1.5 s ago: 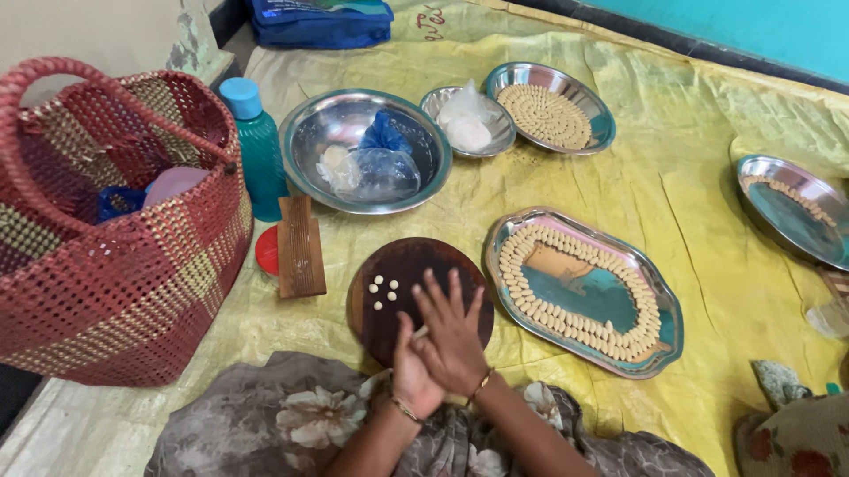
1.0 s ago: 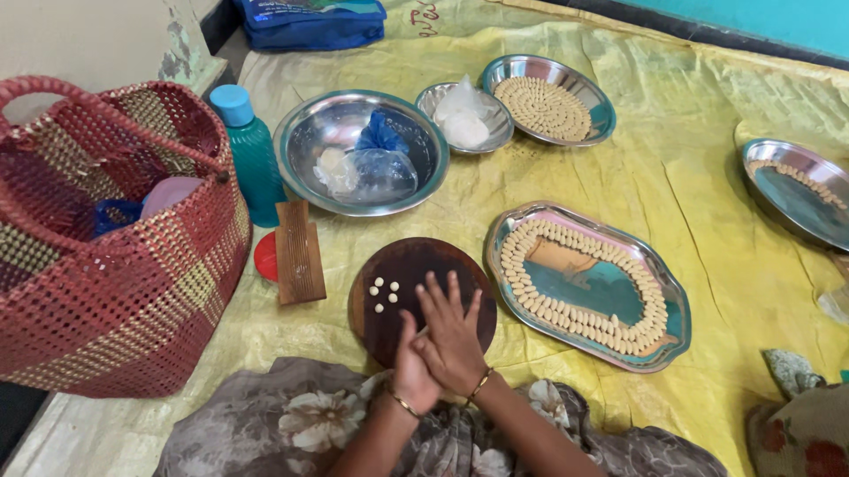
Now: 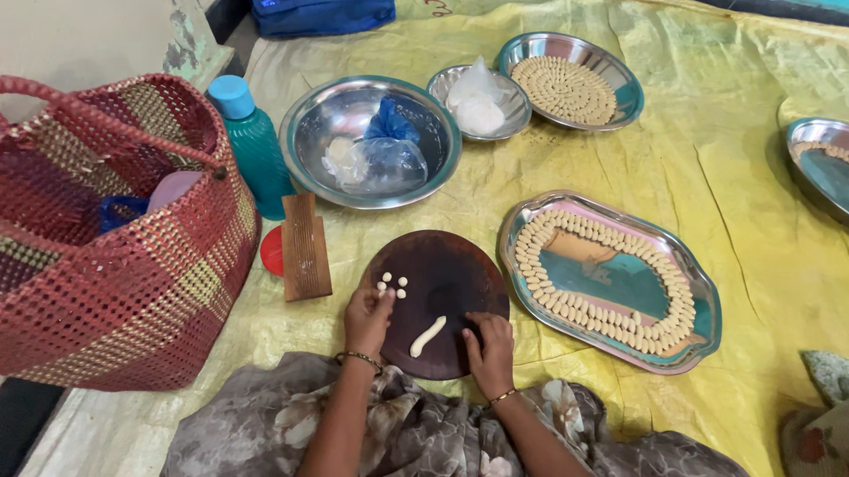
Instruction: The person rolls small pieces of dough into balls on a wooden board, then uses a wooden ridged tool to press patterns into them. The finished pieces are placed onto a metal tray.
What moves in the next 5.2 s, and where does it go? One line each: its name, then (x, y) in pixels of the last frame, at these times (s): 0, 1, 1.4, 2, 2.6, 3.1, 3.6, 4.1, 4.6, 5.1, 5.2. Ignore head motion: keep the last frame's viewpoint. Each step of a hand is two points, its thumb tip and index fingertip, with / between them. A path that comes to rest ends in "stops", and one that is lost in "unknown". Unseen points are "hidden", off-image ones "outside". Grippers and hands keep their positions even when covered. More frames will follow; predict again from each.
dough strip: (427, 335) (442, 330) (454, 347) (458, 356) (435, 330) (451, 348) (448, 351) (416, 319) (438, 328) (450, 343) (451, 345)
small dough piece: hidden hidden hidden hidden hidden hidden hidden (481, 325) (463, 329) stops
left hand: (399, 250)/(397, 257) (458, 317)/(447, 298) (492, 334)/(488, 346) (499, 351)/(495, 358) (471, 311)/(471, 309) (496, 340)/(491, 354) (490, 343)/(490, 348) (448, 293)/(450, 295) (464, 308)/(466, 304) (480, 333)/(482, 331) (479, 337)/(480, 335)
right hand: (459, 321)/(463, 303) (448, 338)/(451, 316) (452, 350)/(454, 321) (451, 358)/(451, 348) (456, 326)/(462, 320) (439, 354)/(438, 331) (444, 355)/(443, 342) (477, 316)/(477, 309) (467, 311)/(465, 303) (445, 346)/(444, 334) (447, 348)/(447, 337)

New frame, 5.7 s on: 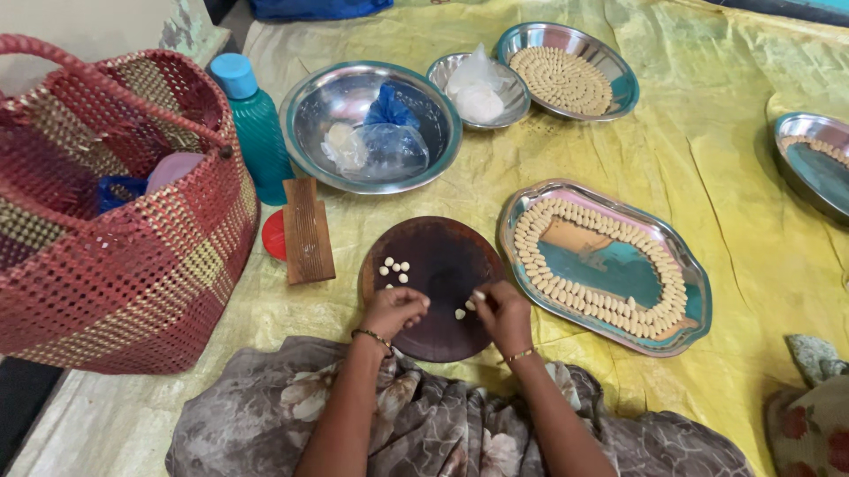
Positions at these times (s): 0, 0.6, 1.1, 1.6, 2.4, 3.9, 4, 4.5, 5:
dough strip: (424, 302) (432, 298) (445, 314) (442, 310) (424, 298) (429, 298) (430, 302) (449, 303) (453, 314)
small dough piece: (479, 294) (462, 291) (448, 288) stops
left hand: (456, 279)/(459, 281) (457, 264)/(458, 260) (480, 296)/(477, 303) (468, 279)/(469, 286) (450, 261)/(452, 256) (458, 269)/(464, 258) (461, 273)/(465, 259) (472, 277)/(479, 273) (477, 292)/(482, 292)
right hand: (470, 292)/(472, 285) (439, 288)/(437, 272) (441, 315)/(439, 302) (435, 308)/(435, 300) (432, 280)/(431, 267) (484, 282)/(485, 274) (475, 284)/(476, 276) (454, 303)/(452, 285) (452, 317)/(449, 306)

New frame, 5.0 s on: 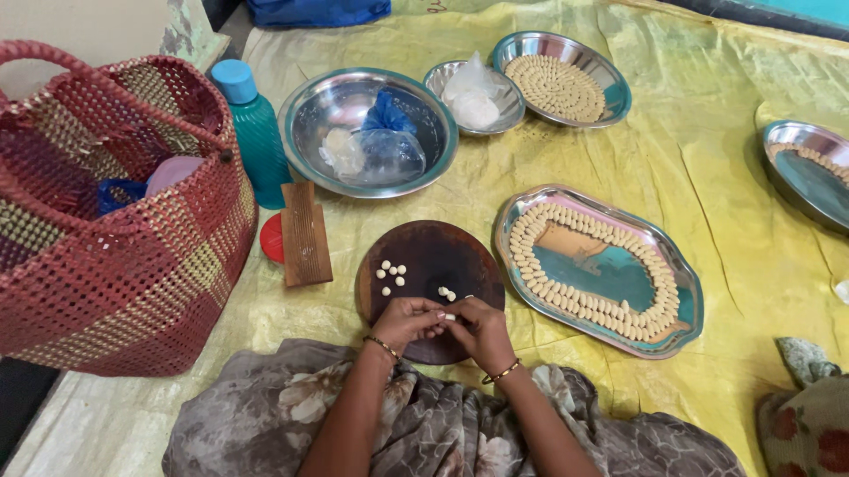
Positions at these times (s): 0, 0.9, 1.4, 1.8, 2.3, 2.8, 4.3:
dough strip: (447, 317) (431, 301) (439, 303) (445, 315) (446, 320) (421, 300) (438, 307)
left hand: (471, 294)/(477, 294) (453, 281)/(459, 261) (457, 277)/(461, 274) (466, 294)/(466, 292) (469, 305)/(467, 307) (449, 269)/(445, 259) (456, 267)/(468, 268)
right hand: (447, 320)/(444, 309) (469, 283)/(474, 276) (442, 304)/(440, 284) (445, 320)/(442, 308) (446, 322)/(450, 316) (455, 304)/(453, 294) (434, 305)/(430, 287)

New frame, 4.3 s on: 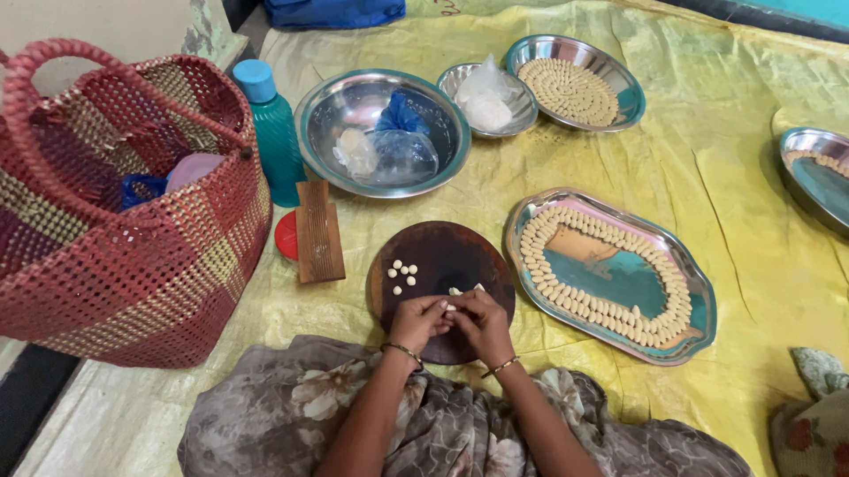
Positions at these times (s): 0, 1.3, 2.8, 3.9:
dough strip: (450, 307) (412, 291) (451, 320) hidden
left hand: (470, 268)/(481, 269) (427, 264)/(431, 258) (469, 295)/(474, 306) (399, 292)/(450, 244)
right hand: (445, 305)/(442, 287) (436, 297)/(437, 296) (452, 318)/(449, 305) (427, 287)/(462, 257)

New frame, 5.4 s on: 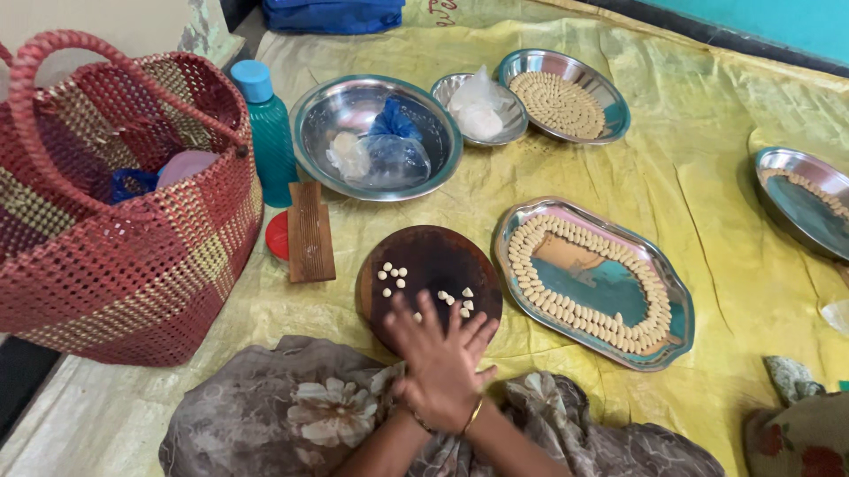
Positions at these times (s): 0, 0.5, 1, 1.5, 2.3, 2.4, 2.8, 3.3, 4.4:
dough strip: hidden hidden (461, 335) (378, 285) (396, 282) stops
left hand: (404, 305)/(479, 281) (421, 292)/(483, 275) (480, 301)/(496, 298) (402, 239)/(407, 242) (455, 291)/(450, 269) (454, 296)/(448, 282) (516, 323)/(528, 317) (434, 306)/(510, 290) (406, 277)/(484, 255)
right hand: (393, 383)/(393, 316) (391, 374)/(391, 318) (488, 293)/(494, 269) (465, 319)/(466, 304) (458, 321)/(457, 309) (460, 321)/(457, 310) (489, 332)/(485, 284) (429, 360)/(439, 300) (405, 294)/(472, 257)

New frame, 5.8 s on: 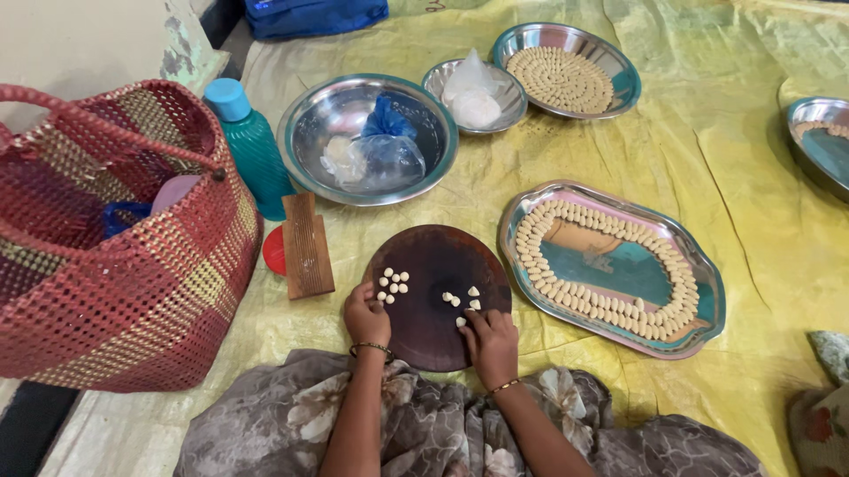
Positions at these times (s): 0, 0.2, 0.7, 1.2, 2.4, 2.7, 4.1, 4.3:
small dough piece: (460, 321) (458, 325) hidden hidden hidden (402, 307) hidden hidden
left hand: (377, 266)/(366, 235) (384, 252)/(374, 237) (426, 279)/(489, 257) (376, 313)/(465, 248) (385, 260)/(457, 246) (411, 263)/(419, 255) (406, 280)/(473, 247) (369, 272)/(450, 239)
right hand: (453, 315)/(458, 297) (447, 317)/(454, 306) (407, 338)/(416, 283) (376, 335)/(399, 263) (418, 310)/(417, 263) (464, 297)/(467, 270) (398, 308)/(420, 253) (380, 342)/(386, 276)

